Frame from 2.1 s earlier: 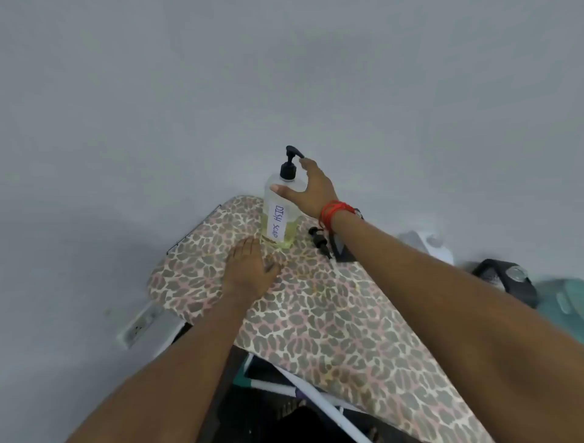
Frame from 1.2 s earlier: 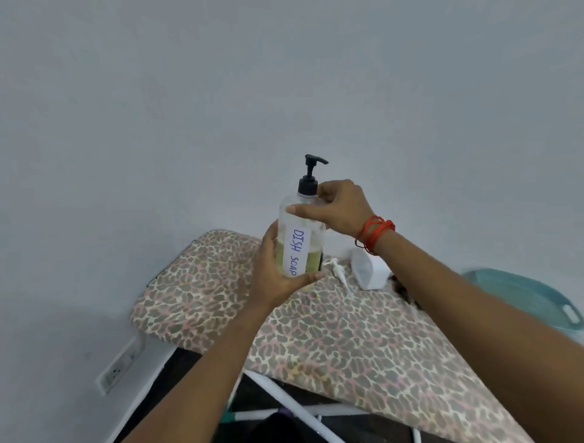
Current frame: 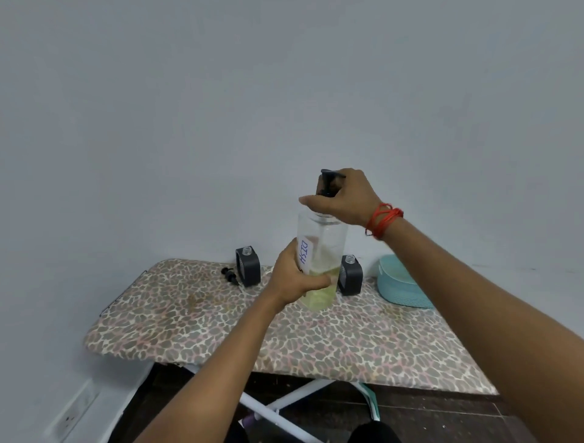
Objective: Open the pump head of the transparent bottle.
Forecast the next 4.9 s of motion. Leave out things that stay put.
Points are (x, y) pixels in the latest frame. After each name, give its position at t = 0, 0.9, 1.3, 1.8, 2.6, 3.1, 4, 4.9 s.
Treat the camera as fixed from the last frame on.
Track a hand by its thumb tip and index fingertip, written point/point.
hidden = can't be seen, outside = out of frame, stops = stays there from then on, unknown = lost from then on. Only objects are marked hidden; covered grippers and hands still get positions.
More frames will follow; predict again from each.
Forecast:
transparent dish soap bottle: (320, 256) (307, 251) (308, 251) (305, 257) (307, 274) (306, 279) (318, 294) (375, 303)
black pump head with long tube: (328, 187) (306, 193) (314, 199) (316, 202) (326, 190) (331, 170) (346, 152) (408, 306)
left hand: (331, 281)/(314, 247) (329, 270)/(298, 242) (328, 273)/(294, 243) (325, 279)/(291, 252) (326, 297)/(294, 269) (325, 303)/(295, 275) (336, 315)/(308, 289) (390, 327)/(368, 300)
right hand: (303, 200)/(323, 205) (313, 203)/(302, 197) (312, 209)/(312, 186) (302, 212)/(326, 183) (313, 197)/(321, 194) (318, 177)/(327, 175) (335, 159)/(348, 157) (403, 312)/(411, 308)

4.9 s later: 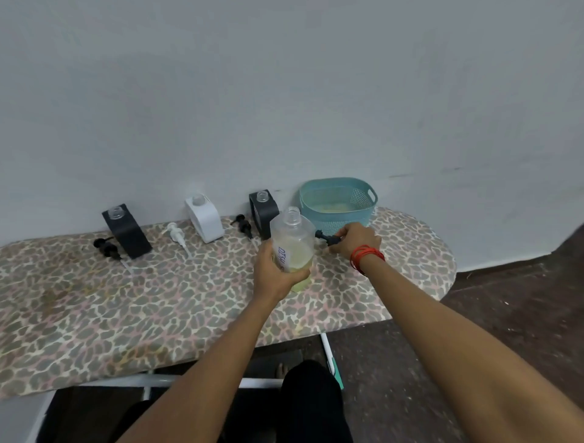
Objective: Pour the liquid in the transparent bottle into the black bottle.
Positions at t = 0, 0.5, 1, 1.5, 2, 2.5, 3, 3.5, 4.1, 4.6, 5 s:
transparent dish soap bottle: (294, 246) (293, 246) (291, 251) (240, 255) (225, 261) (224, 260) (221, 261) (224, 259) (220, 246) (214, 247) (215, 249)
black pump head with long tube: (332, 239) (327, 250) (327, 250) (327, 250) (327, 250) (327, 250) (327, 250) (327, 250) (327, 250) hidden hidden
black square bottle: (128, 231) (128, 231) (128, 231) (128, 231) (126, 231) (131, 229) (160, 255) (175, 272) stops
left hand: (311, 272)/(285, 245) (305, 284)/(281, 246) (203, 283)/(185, 264) (183, 288)/(177, 275) (142, 253)/(105, 239) (142, 243)/(113, 214) (168, 270)/(129, 236) (180, 302)/(140, 257) (178, 301)/(143, 262) stops
right hand: (327, 248)/(335, 241) (322, 224)/(333, 228) (275, 245)/(295, 216) (225, 250)/(238, 226) (210, 260)/(226, 228) (207, 258)/(226, 226) (201, 259)/(223, 227) (207, 259)/(228, 230) (201, 257)/(209, 218) (206, 263)/(196, 223) (211, 265)/(192, 230)

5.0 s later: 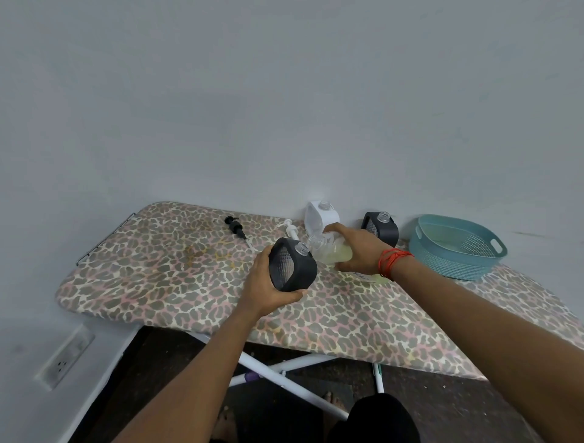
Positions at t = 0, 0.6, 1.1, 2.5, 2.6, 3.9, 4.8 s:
transparent dish soap bottle: (343, 253) (343, 248) (344, 246) (348, 241) stops
right hand: (337, 267)/(326, 231) (341, 262)/(324, 228) (346, 258)/(324, 226) (346, 252)/(323, 225) stops

